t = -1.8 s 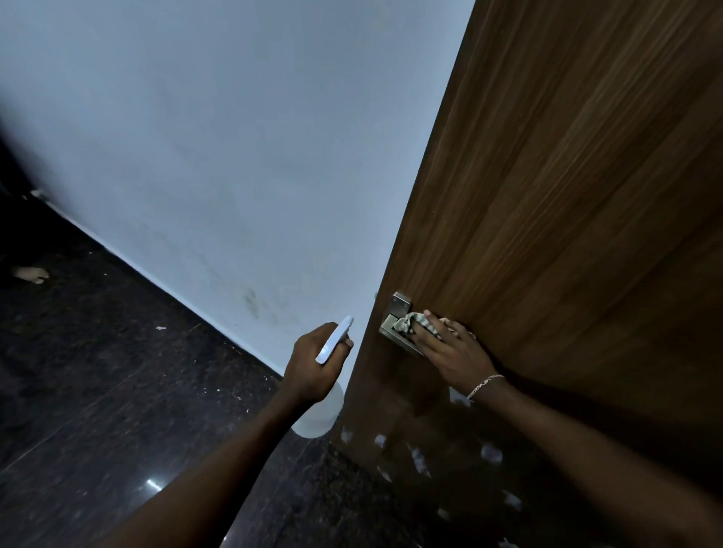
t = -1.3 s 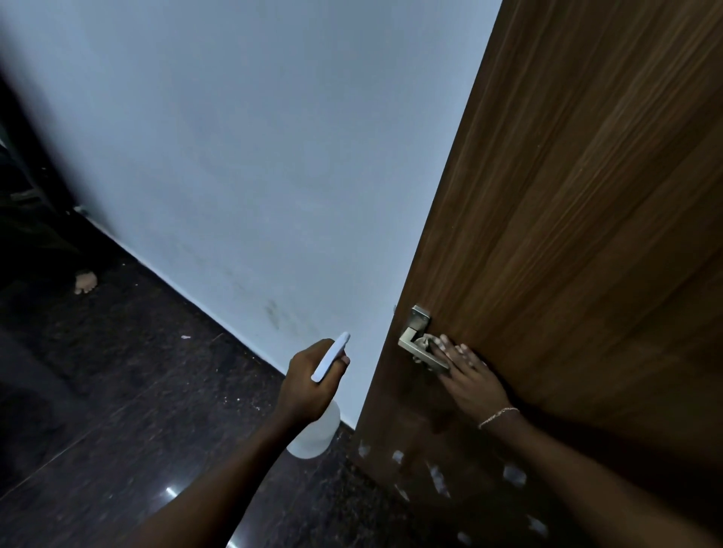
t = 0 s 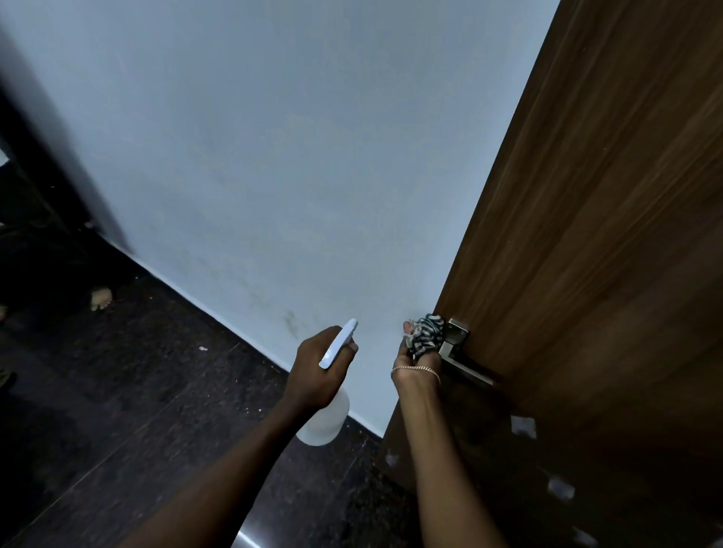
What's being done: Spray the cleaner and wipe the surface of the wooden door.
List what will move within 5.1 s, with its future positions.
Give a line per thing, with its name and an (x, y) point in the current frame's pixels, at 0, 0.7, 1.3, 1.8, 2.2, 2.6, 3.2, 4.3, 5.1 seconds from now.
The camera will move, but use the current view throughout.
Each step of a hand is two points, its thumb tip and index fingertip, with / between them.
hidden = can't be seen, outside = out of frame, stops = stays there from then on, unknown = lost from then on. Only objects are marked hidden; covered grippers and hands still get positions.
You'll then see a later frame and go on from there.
white plastic spray bottle: (327, 395) (339, 396) (374, 415) (406, 429) (428, 467) (410, 458) (392, 450) (467, 502) (508, 522)
black and white checkered cloth: (426, 336) (436, 367) (502, 396) (509, 381) (610, 416) (551, 383) (424, 374) (609, 488) (595, 486)
left hand: (348, 339)/(344, 352) (366, 347)/(363, 361) (403, 364)/(407, 375) (438, 384)/(442, 396) (461, 430)/(462, 436) (428, 427)/(432, 431) (403, 427)/(405, 423) (494, 487)/(498, 488) (541, 511)/(546, 507)
right hand: (424, 334)/(427, 324) (441, 373)/(431, 372) (501, 383)/(505, 373) (517, 383)/(514, 364) (633, 424)/(637, 399) (533, 394)/(544, 379) (417, 390)/(413, 374) (595, 496)/(623, 489) (591, 496)/(601, 484)

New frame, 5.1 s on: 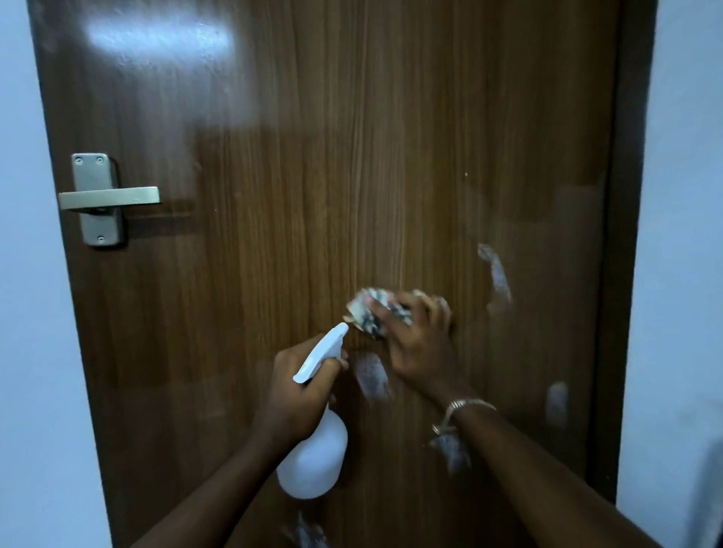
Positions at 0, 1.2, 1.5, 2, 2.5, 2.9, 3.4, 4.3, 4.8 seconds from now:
white plastic spray bottle: (315, 429) (383, 408) (408, 406) (463, 358) (439, 413) (483, 476) (432, 483) (342, 522) outside
black and white checkered cloth: (378, 311) (582, 176) (564, 223) (570, 198) (585, 311) (579, 337) (554, 364) (364, 402) (298, 434)
left hand: (332, 354)/(344, 360) (401, 332)/(415, 340) (428, 333)/(444, 340) (480, 270)/(494, 281) (456, 327)/(472, 335) (508, 393)/(508, 407) (447, 403)/(451, 412) (352, 448)/(363, 461) (247, 457)/(263, 453)
right hand: (389, 334)/(376, 295) (576, 198)/(589, 177) (571, 240)/(573, 213) (578, 216)/(578, 188) (588, 332)/(588, 306) (581, 356)/(585, 328) (558, 386)/(563, 360) (377, 433)/(354, 397) (309, 460)/(284, 421)

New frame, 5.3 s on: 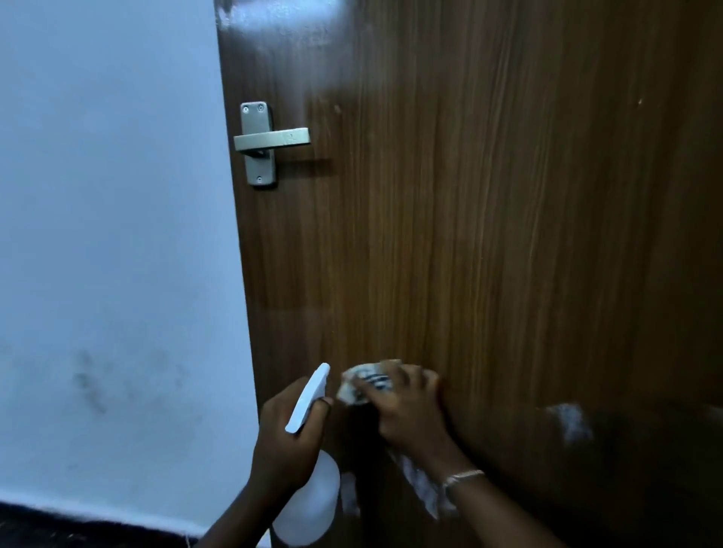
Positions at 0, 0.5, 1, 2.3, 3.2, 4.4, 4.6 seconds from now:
white plastic spray bottle: (306, 475) (252, 470) (226, 451) (276, 484) (357, 510) (500, 522) (523, 521)
black and white checkered cloth: (364, 382) (322, 378) (304, 372) (325, 412) (402, 397) (686, 403) (627, 365)
left hand: (323, 395)/(336, 382) (267, 389)/(277, 398) (238, 376)/(247, 387) (297, 408)/(308, 403) (385, 445)/(395, 450) (540, 460)/(540, 475) (563, 461)/(559, 477)
right hand: (378, 413)/(355, 372) (338, 412)/(311, 368) (324, 408)/(298, 366) (346, 445)/(318, 408) (408, 424)/(398, 393) (668, 425)/(705, 405) (627, 389)/(640, 364)

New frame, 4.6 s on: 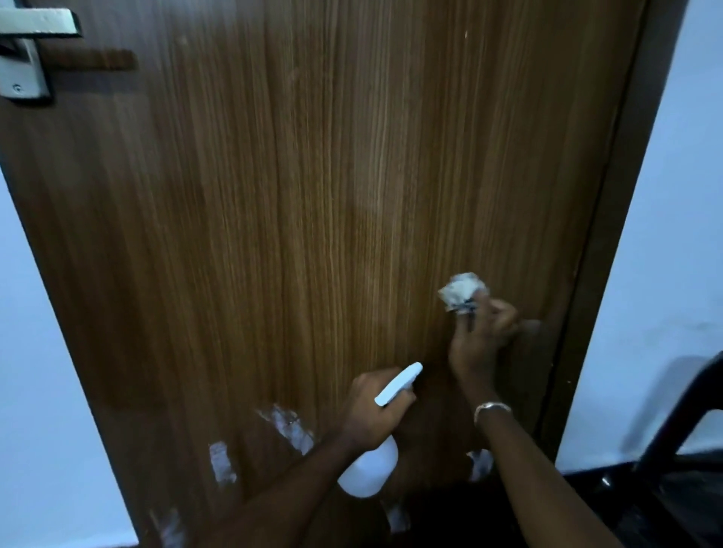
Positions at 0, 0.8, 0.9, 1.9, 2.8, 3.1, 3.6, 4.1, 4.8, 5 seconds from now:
white plastic spray bottle: (374, 445) (381, 429) (389, 424) (396, 465) (370, 525) (364, 525) (344, 524) outside outside outside
black and white checkered cloth: (463, 294) (540, 338) (541, 309) (525, 347) (525, 412) (457, 430) (446, 421) (389, 419) (312, 468) (277, 401)
left hand: (408, 385)/(406, 399) (410, 373)/(419, 377) (421, 367)/(428, 370) (423, 409)/(431, 411) (401, 467)/(402, 477) (389, 471)/(392, 476) (361, 463)/(368, 460) (301, 490)/(310, 491) (230, 488)/(242, 479) (206, 496)/(215, 483)
right hand: (463, 314)/(472, 291) (524, 352)/(547, 341) (526, 324)/(550, 311) (522, 367)/(539, 347) (528, 423)/(533, 408) (463, 445)/(464, 420) (449, 440)/(449, 419) (395, 439)/(394, 409) (326, 482)/(302, 455) (286, 421)/(282, 384)

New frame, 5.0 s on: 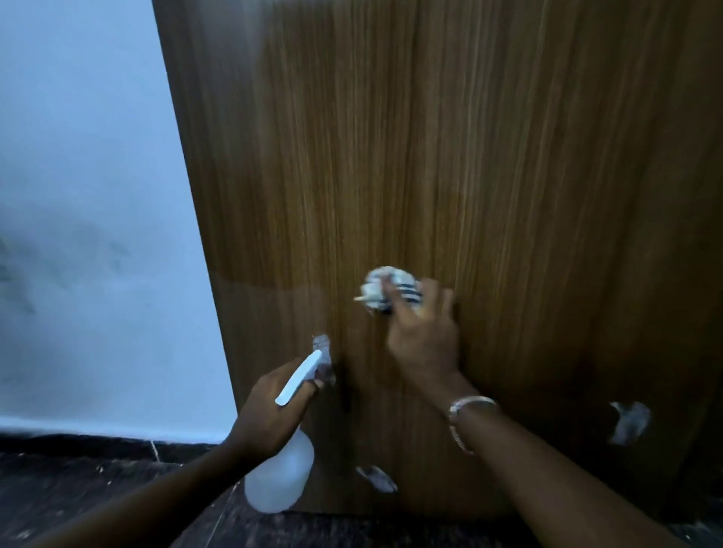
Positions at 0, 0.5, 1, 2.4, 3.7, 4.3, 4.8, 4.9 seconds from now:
white plastic spray bottle: (284, 450) (247, 463) (218, 494) (175, 543) outside outside outside outside
black and white checkered cloth: (390, 290) (311, 284) (272, 329) (239, 395) (319, 487) (369, 413) (381, 449) (368, 423)
left hand: (314, 377)/(324, 363) (293, 406)/(289, 387) (261, 422)/(251, 424) (218, 476)/(225, 454) (230, 534)/(228, 517) (262, 526)/(256, 513) (291, 534)/(278, 526) (287, 535)/(277, 525)
right hand: (398, 313)/(396, 273) (329, 302)/(318, 273) (295, 342)/(277, 321) (263, 410)/(238, 386) (334, 497)/(320, 479) (378, 438)/(368, 403) (393, 480)/(378, 438) (381, 447)/(368, 409)

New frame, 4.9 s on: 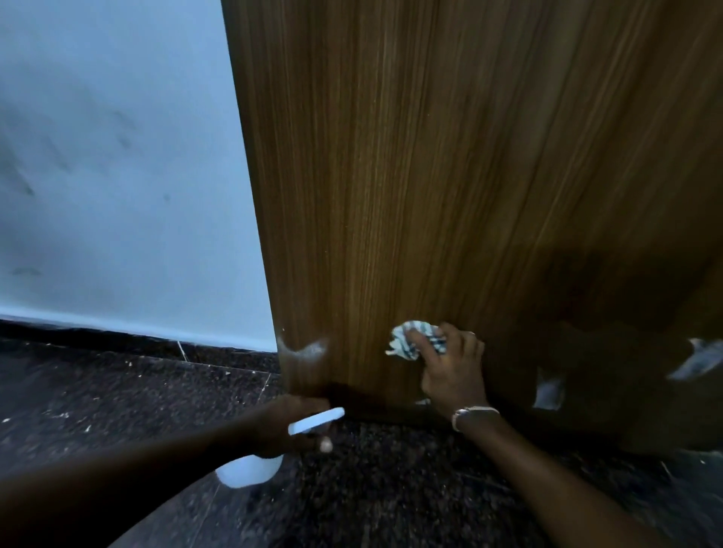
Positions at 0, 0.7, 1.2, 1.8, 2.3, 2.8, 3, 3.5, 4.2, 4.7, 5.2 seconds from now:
white plastic spray bottle: (267, 452) (314, 436) (350, 421) (383, 425) (463, 419) (508, 424) (521, 425) (516, 431) (511, 422) (509, 425) (506, 427)
black and white checkered cloth: (415, 340) (425, 341) (511, 322) (569, 378) (575, 320) outside (625, 363) outside (708, 391) outside (680, 427)
left hand: (335, 439)/(321, 428) (375, 421)/(365, 406) (407, 406)/(397, 394) (440, 412)/(429, 398) (525, 366)/(508, 380) (567, 393)/(545, 401) (581, 392)/(556, 398) (562, 398)/(560, 405) (555, 387)/(551, 398) unknown
right hand: (427, 364)/(415, 327) (442, 363)/(424, 335) (521, 355)/(523, 319) (555, 400)/(582, 375) (580, 340)/(591, 315) (709, 365)/outside (621, 373)/(650, 356) (695, 355)/outside (710, 401)/outside (717, 425)/outside (686, 429)/(678, 424)

